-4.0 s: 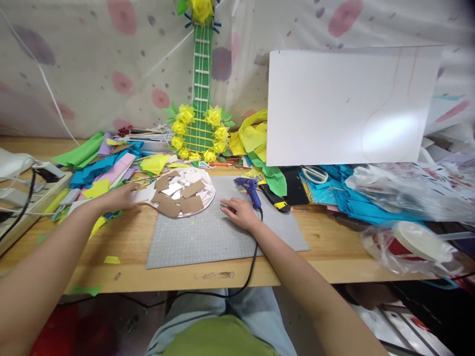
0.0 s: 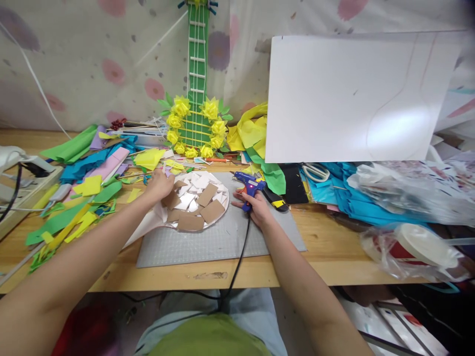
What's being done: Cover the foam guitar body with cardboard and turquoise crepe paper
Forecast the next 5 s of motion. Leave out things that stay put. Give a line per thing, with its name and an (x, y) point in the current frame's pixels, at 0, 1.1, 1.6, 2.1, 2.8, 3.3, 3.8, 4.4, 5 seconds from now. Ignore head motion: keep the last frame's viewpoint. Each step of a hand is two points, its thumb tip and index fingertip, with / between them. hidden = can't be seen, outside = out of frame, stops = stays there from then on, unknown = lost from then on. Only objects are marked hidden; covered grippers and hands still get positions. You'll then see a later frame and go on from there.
blue hot glue gun: (250, 184) (260, 180) (253, 191) (247, 193) (254, 188) (254, 182) (249, 178) stops
small white foam strip: (165, 169) hidden (216, 182) (218, 185) (222, 188) (219, 186) (224, 181) (227, 186) (224, 191)
right hand: (242, 193)/(245, 189) (253, 190)/(255, 186) (248, 195)/(248, 202) (243, 198)/(245, 205) (248, 192)/(253, 200) (248, 184)/(249, 190) (251, 179)/(254, 177) (229, 191)/(227, 194) (230, 202)/(227, 203)

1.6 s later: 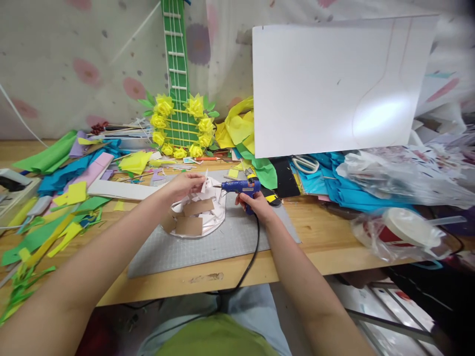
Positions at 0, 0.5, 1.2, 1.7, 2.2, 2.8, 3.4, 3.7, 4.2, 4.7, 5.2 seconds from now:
blue hot glue gun: (244, 188) (239, 190) (246, 185) (246, 179) (239, 175) stops
small white foam strip: (206, 182) (208, 185) (211, 187) (209, 186) (213, 181) (216, 185) (215, 190) (215, 193) (216, 201) stops
left hand: (210, 180)/(206, 180) (213, 183)/(210, 183) (217, 186)/(210, 190) (213, 183)/(209, 185) (216, 179)/(215, 180) (217, 181)/(218, 182) (209, 181)/(203, 184) (209, 183)/(204, 187) (211, 201)/(207, 196) (210, 202)/(208, 199) (210, 202)/(207, 202)
right hand: (239, 193)/(240, 200) (234, 196)/(237, 203) (239, 189)/(244, 198) (239, 182)/(241, 187) (240, 177)/(243, 174) (218, 191)/(217, 194) (222, 201)/(219, 203) (221, 203)/(219, 203) (220, 203)/(220, 204) (226, 201)/(222, 201) (224, 200)/(218, 200)

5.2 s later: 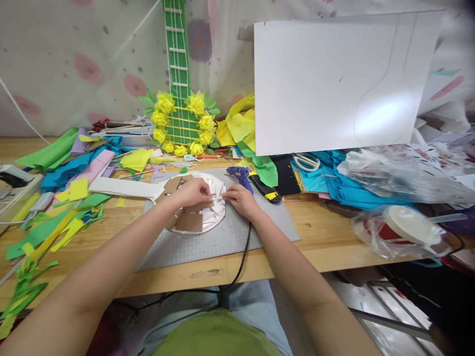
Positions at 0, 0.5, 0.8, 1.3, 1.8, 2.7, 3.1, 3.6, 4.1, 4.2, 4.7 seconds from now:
left hand: (210, 199)/(208, 199) (208, 198)/(208, 200) (210, 199)/(204, 197) (210, 198)/(204, 196) (208, 201)/(204, 191) (201, 183)/(199, 186) (194, 178)/(191, 183) (203, 200)/(217, 198) (208, 196)/(208, 198) stops
right hand: (224, 197)/(219, 197) (230, 199)/(219, 198) (231, 200)/(219, 196) (232, 201)/(219, 196) (232, 201)/(219, 196) (234, 203)/(220, 195) (234, 203)/(220, 195) (232, 204)/(218, 195) (226, 201)/(218, 196) stops

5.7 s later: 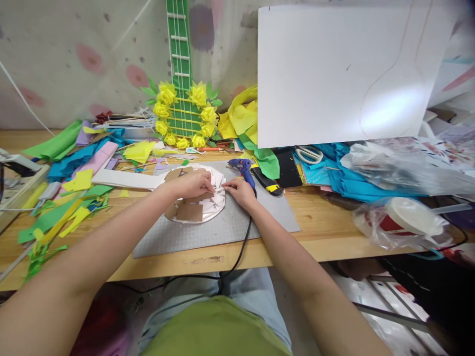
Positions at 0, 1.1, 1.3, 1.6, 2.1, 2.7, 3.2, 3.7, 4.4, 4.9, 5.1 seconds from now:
left hand: (209, 190)/(214, 194) (206, 188)/(213, 192) (206, 187)/(213, 192) (208, 191)/(214, 194) (212, 193)/(215, 192) (211, 193)/(214, 191) (211, 192)/(213, 191) (204, 188)/(213, 192) (208, 193)/(213, 191) (207, 188)/(213, 185) (201, 169)/(200, 174)

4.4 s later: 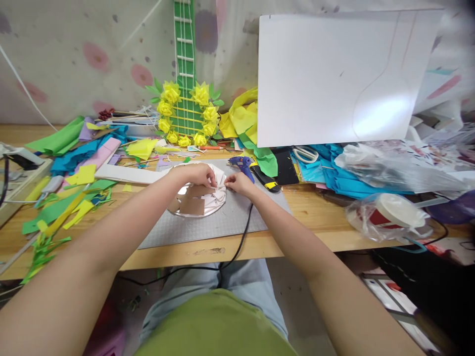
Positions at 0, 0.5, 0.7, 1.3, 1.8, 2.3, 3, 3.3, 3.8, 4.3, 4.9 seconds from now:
blue hot glue gun: (242, 164) (242, 164) (242, 164) (242, 164) (242, 164) (243, 165) (246, 174) (244, 174) (250, 169) (244, 175) (242, 176)
left hand: (209, 188)/(213, 187) (209, 183)/(214, 181) (203, 165)/(202, 170) (192, 164)/(189, 171) (222, 181)/(220, 184) (220, 180)/(220, 185) (217, 184)/(217, 184) (214, 186)/(217, 184) (213, 185)/(218, 181) (214, 184)/(214, 178) (214, 184)/(214, 178)
right hand: (226, 185)/(224, 186) (226, 185)/(224, 184) (228, 184)/(225, 183) (226, 188)/(220, 185) (237, 182)/(230, 179) (240, 172)/(244, 170) (242, 179)/(247, 186) (239, 179)/(245, 185) (244, 173)/(249, 181) (240, 180)/(246, 187) (237, 180)/(245, 187)

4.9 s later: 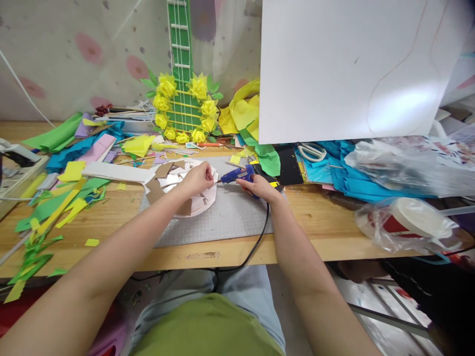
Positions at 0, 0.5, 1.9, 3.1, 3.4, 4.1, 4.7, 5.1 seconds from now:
blue hot glue gun: (240, 175) (243, 171) (240, 169) stops
right hand: (235, 180)/(244, 187) (238, 176)/(245, 185) (235, 174)/(237, 181) (235, 172)/(240, 168) (235, 173)/(240, 169) (234, 177)/(239, 174) stops

